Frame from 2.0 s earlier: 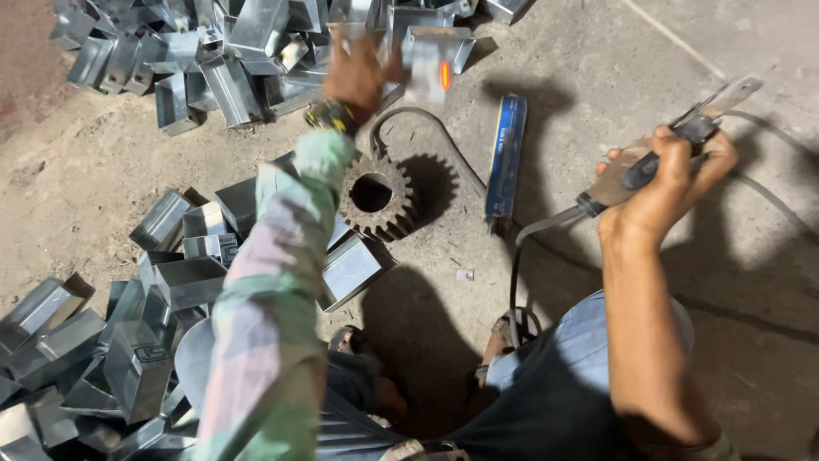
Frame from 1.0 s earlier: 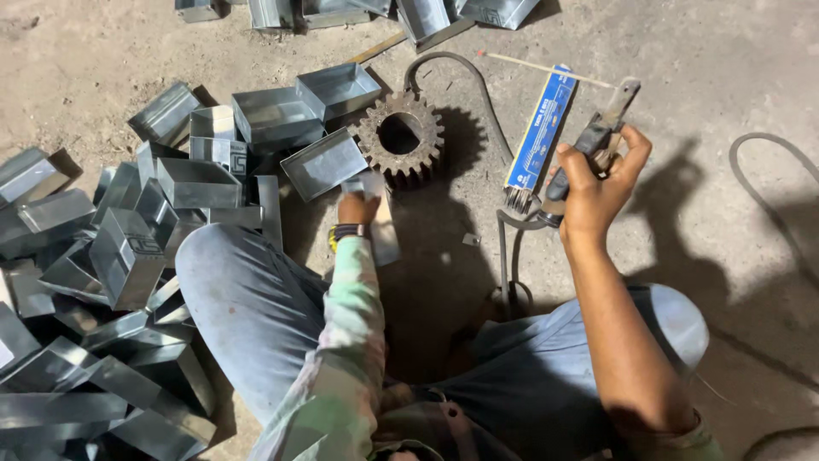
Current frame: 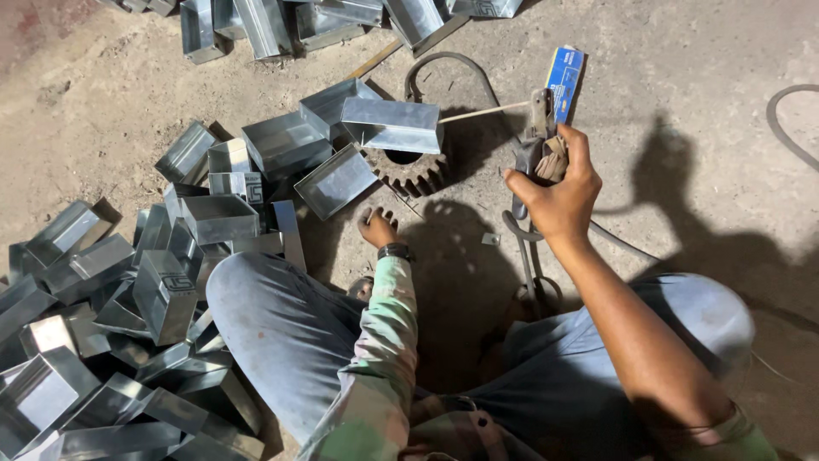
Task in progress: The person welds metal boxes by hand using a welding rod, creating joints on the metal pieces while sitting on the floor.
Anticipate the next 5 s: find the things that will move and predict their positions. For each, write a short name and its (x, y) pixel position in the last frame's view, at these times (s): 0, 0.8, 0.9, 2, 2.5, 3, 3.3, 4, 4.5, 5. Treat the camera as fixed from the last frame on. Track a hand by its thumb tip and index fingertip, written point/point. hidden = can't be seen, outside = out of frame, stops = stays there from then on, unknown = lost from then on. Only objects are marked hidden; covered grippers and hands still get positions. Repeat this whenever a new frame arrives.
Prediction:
electrode holder with welding rod: (536, 151) (533, 151) (535, 152) (555, 144) (563, 146) (553, 152) (542, 156) stops
galvanized metal box: (393, 125) (393, 125) (393, 125) (393, 125) (391, 104) (404, 118) stops
left hand: (375, 209)/(368, 206) (366, 215)/(356, 216) (366, 216)/(356, 216) (369, 170)/(362, 169) (380, 93)/(376, 93) (418, 109)/(414, 102) (372, 109)/(368, 105) (324, 158)/(333, 160) (329, 158)/(337, 161) (345, 152)/(346, 150)
right hand: (510, 169)/(554, 130) (509, 169)/(553, 128) (511, 170)/(552, 128) (524, 160)/(581, 127) (529, 163)/(585, 137) (521, 169)/(577, 138) (510, 177)/(568, 137) (512, 177)/(567, 138) (510, 178)/(561, 138) (514, 180)/(555, 139)

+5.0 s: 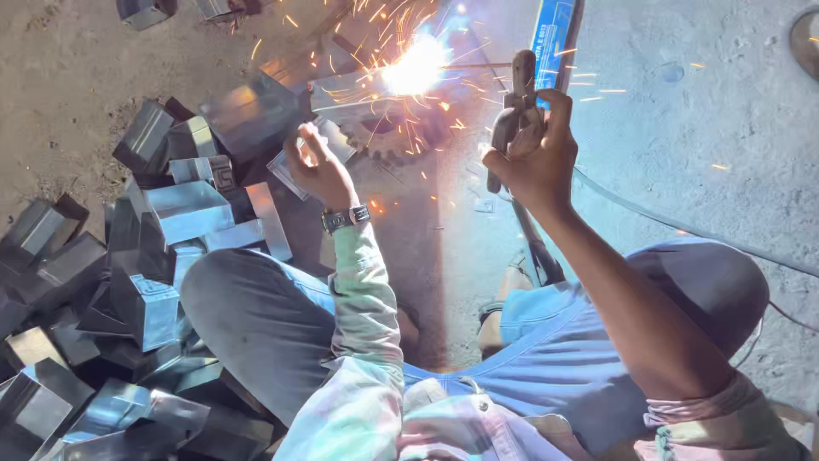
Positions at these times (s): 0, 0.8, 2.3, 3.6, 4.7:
electrode holder with welding rod: (516, 118) (534, 113) (516, 128) stops
galvanized metal box: (367, 92) (374, 118) (361, 81) (361, 83) (370, 84)
left hand: (307, 128)/(308, 126) (379, 154)/(382, 146) (295, 129)/(288, 129) (318, 98)/(324, 104) (347, 70)/(349, 82)
right hand: (492, 147)/(535, 97) (499, 134)/(560, 94) (483, 151)/(535, 104) stops

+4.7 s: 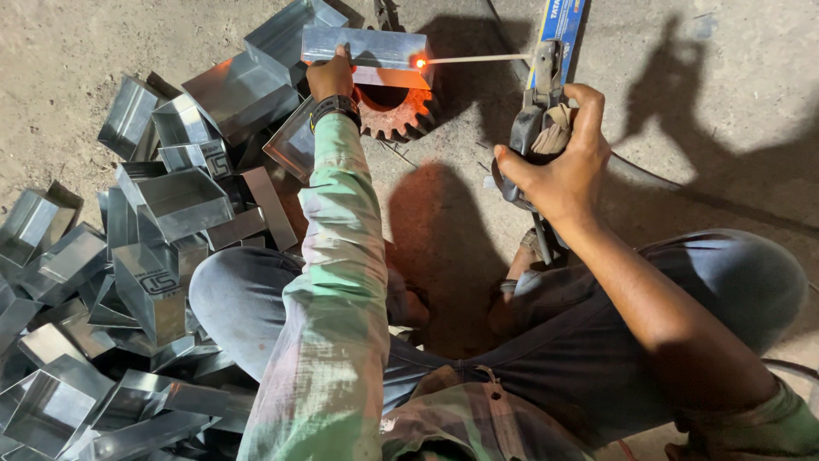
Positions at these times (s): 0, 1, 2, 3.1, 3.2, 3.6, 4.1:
electrode holder with welding rod: (539, 118) (536, 118) (527, 123) (539, 109) (569, 124) (538, 109) (537, 109)
right hand: (502, 146)/(565, 93) (500, 150)/(564, 99) (497, 156)/(554, 103) (524, 126)/(570, 88) (599, 73)/(622, 59) (508, 145)/(564, 91) (507, 143)/(556, 96)

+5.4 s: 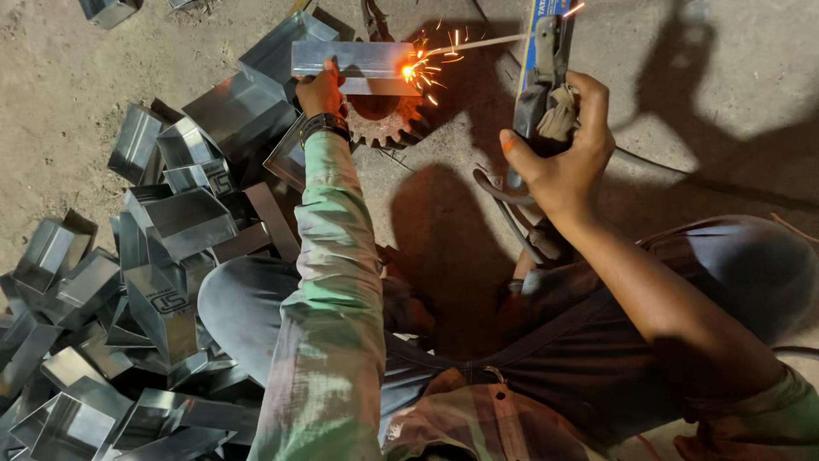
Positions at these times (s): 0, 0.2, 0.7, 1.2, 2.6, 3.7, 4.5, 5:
electrode holder with welding rod: (543, 96) (535, 98) (530, 105) (528, 104) (572, 83) (645, 77) (647, 84) (650, 83)
galvanized metal box: (357, 68) (357, 66) (358, 67) (358, 66) (355, 61) (290, 91) (321, 128) (342, 134)
left hand: (328, 56)/(332, 66) (329, 57)/(334, 70) (328, 54)/(337, 72) (329, 54)/(335, 72) (325, 51)/(334, 69) (353, 111)/(345, 104) (271, 142)/(278, 129) (275, 143)/(280, 116)
right hand: (505, 130)/(563, 85) (502, 135)/(554, 87) (500, 139)/(550, 92) (500, 140)/(547, 87) (533, 115)/(603, 74) (637, 65)/(686, 44) (643, 79)/(686, 53) (650, 81)/(690, 56)

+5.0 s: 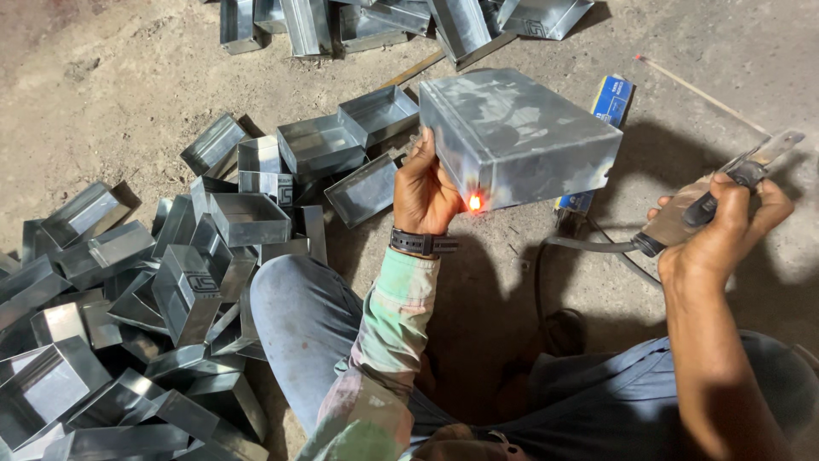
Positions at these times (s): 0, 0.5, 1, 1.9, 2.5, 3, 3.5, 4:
electrode holder with welding rod: (717, 195) (718, 197) (662, 195) (563, 195) (559, 194) (565, 192) (559, 194) (653, 162)
galvanized metal box: (514, 136) (502, 132) (432, 136) (435, 133) (443, 132) (443, 132) (443, 132) (439, 123)
left hand: (425, 135)/(440, 118) (416, 134)/(430, 131) (442, 121)/(441, 119) (386, 104)/(385, 93) (318, 120)/(323, 116) (327, 115)/(331, 110) (329, 116)/(335, 114) (428, 131)/(429, 94)
right hand: (720, 191)/(751, 185) (718, 194)/(755, 182) (648, 199)/(697, 179) (531, 218)/(591, 177) (527, 217)/(587, 176) (534, 223)/(579, 180) (526, 219)/(579, 179) (613, 166)/(680, 157)

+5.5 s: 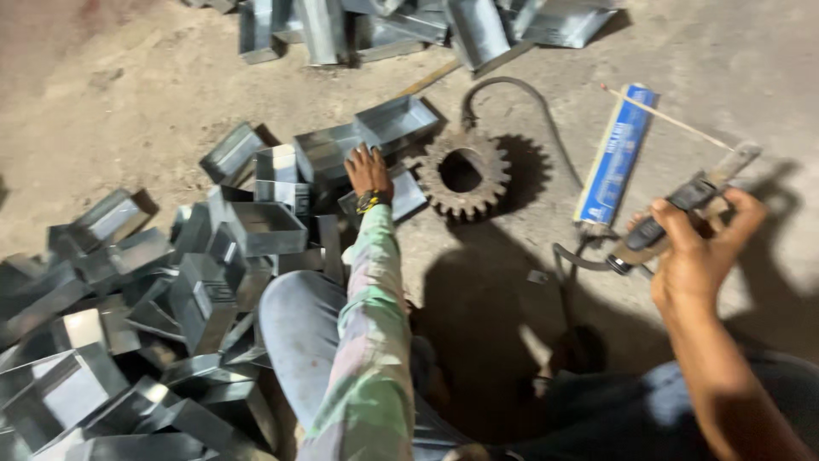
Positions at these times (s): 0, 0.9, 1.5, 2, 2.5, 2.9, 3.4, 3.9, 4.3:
electrode holder with welding rod: (681, 209) (639, 207) (587, 211) (590, 207) (591, 205) (591, 207) (592, 199) (604, 202) (588, 212)
galvanized metal box: (398, 124) (408, 135) (472, 133) (490, 124) (490, 124) (490, 124) (490, 124) (482, 119) (496, 139)
left hand: (376, 165)/(371, 146) (413, 146)/(403, 140) (489, 140)/(477, 130) (400, 184)/(387, 182) (391, 180)/(379, 178) (394, 179)/(383, 179) (417, 158)/(407, 154) (447, 107)/(437, 97) (482, 131)/(485, 125)
right hand: (659, 206)/(715, 196) (609, 214)/(670, 192) (552, 224)/(618, 191) (555, 220)/(624, 185) (557, 220)/(622, 186) (555, 223)/(615, 188) (557, 220)/(615, 184) (564, 212)/(637, 185) (551, 225)/(622, 194)

